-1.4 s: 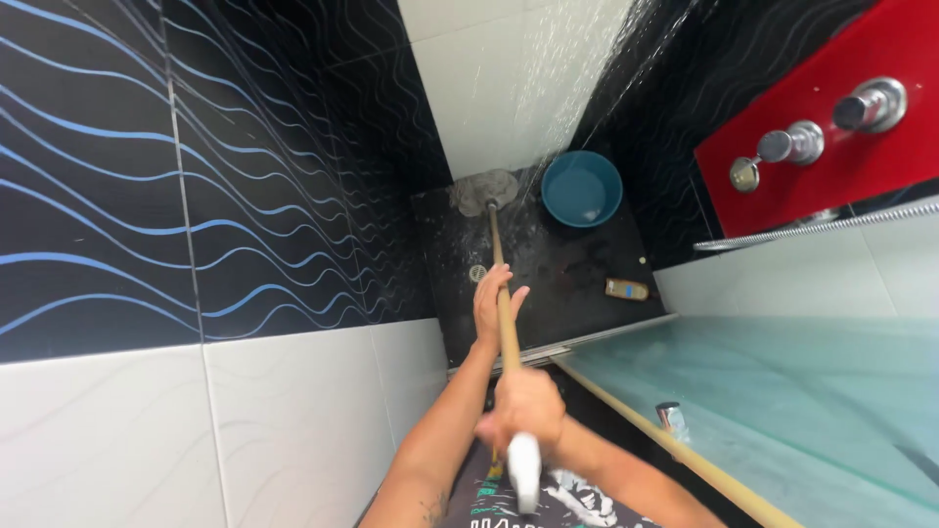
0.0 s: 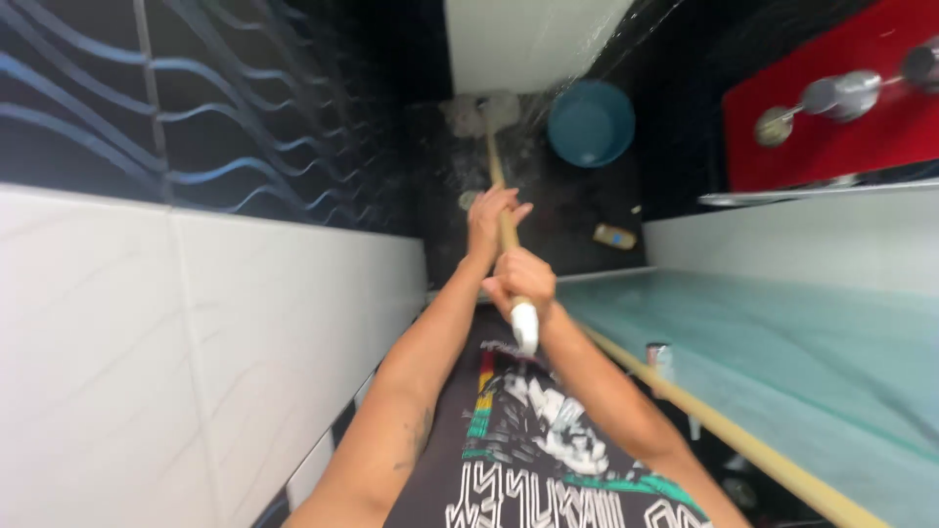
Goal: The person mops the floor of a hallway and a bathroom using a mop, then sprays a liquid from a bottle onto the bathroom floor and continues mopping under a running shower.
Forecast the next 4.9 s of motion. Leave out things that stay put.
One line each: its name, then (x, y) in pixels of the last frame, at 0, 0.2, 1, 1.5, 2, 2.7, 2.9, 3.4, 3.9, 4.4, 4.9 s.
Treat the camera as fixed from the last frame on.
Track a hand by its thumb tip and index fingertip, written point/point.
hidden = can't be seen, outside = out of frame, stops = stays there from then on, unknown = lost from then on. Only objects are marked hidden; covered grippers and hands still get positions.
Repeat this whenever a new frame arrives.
mop with wooden handle: (497, 179) (497, 168) (494, 171) (496, 191) (469, 173) (498, 178) (503, 205) (405, 116) (432, 120) (468, 124) (432, 174)
left hand: (527, 195)/(514, 197) (525, 203)/(514, 201) (520, 203)/(496, 170) (506, 213)/(476, 179) (496, 208)/(461, 178) (517, 217)/(479, 181) (522, 214)/(482, 177) (440, 90)/(446, 114) unknown
right hand: (479, 275)/(497, 285) (480, 280)/(503, 288) (476, 257)/(488, 247) (470, 318)/(497, 322) (451, 286)/(471, 301) (484, 249)/(502, 259) (497, 296)/(512, 288) (486, 295)/(495, 255) (495, 252)/(498, 234) (505, 238)/(514, 219) (466, 216)/(497, 172)

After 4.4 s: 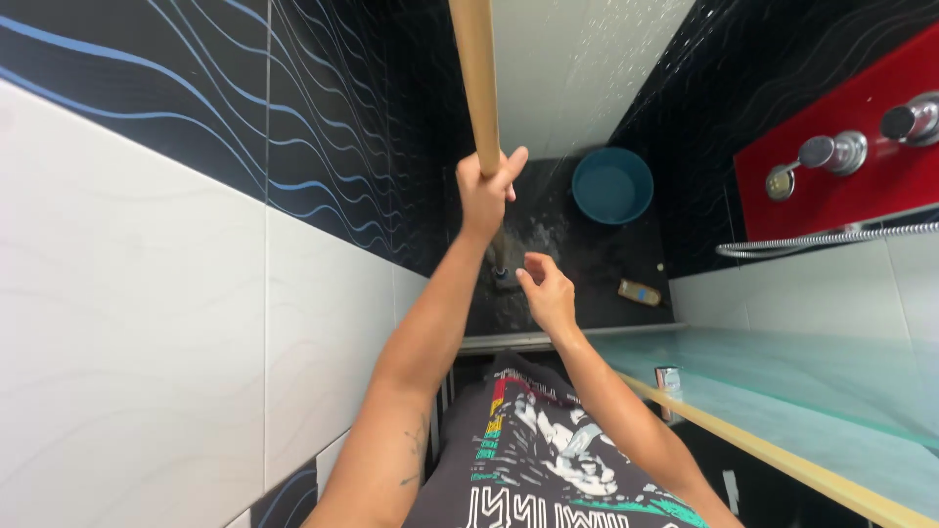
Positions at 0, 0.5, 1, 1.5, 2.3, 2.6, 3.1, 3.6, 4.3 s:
mop with wooden handle: (489, 161) (456, 187) (482, 214) (463, 175) (484, 178) (477, 169) (482, 166) (473, 160) (450, 129)
left hand: (521, 156)/(504, 186) (487, 169)/(476, 164) (504, 216)/(494, 219) (483, 144)/(467, 136) (488, 133)/(482, 144) (497, 156)/(487, 134) (491, 134)/(482, 159) (488, 132)/(472, 92) (430, 63)/(426, 81)
right hand: (519, 269)/(529, 253) (485, 247)/(514, 210) (510, 281)/(522, 266) (503, 252)/(517, 231) (512, 266)/(530, 247) (515, 269)/(529, 254) (518, 276)/(528, 267) stops

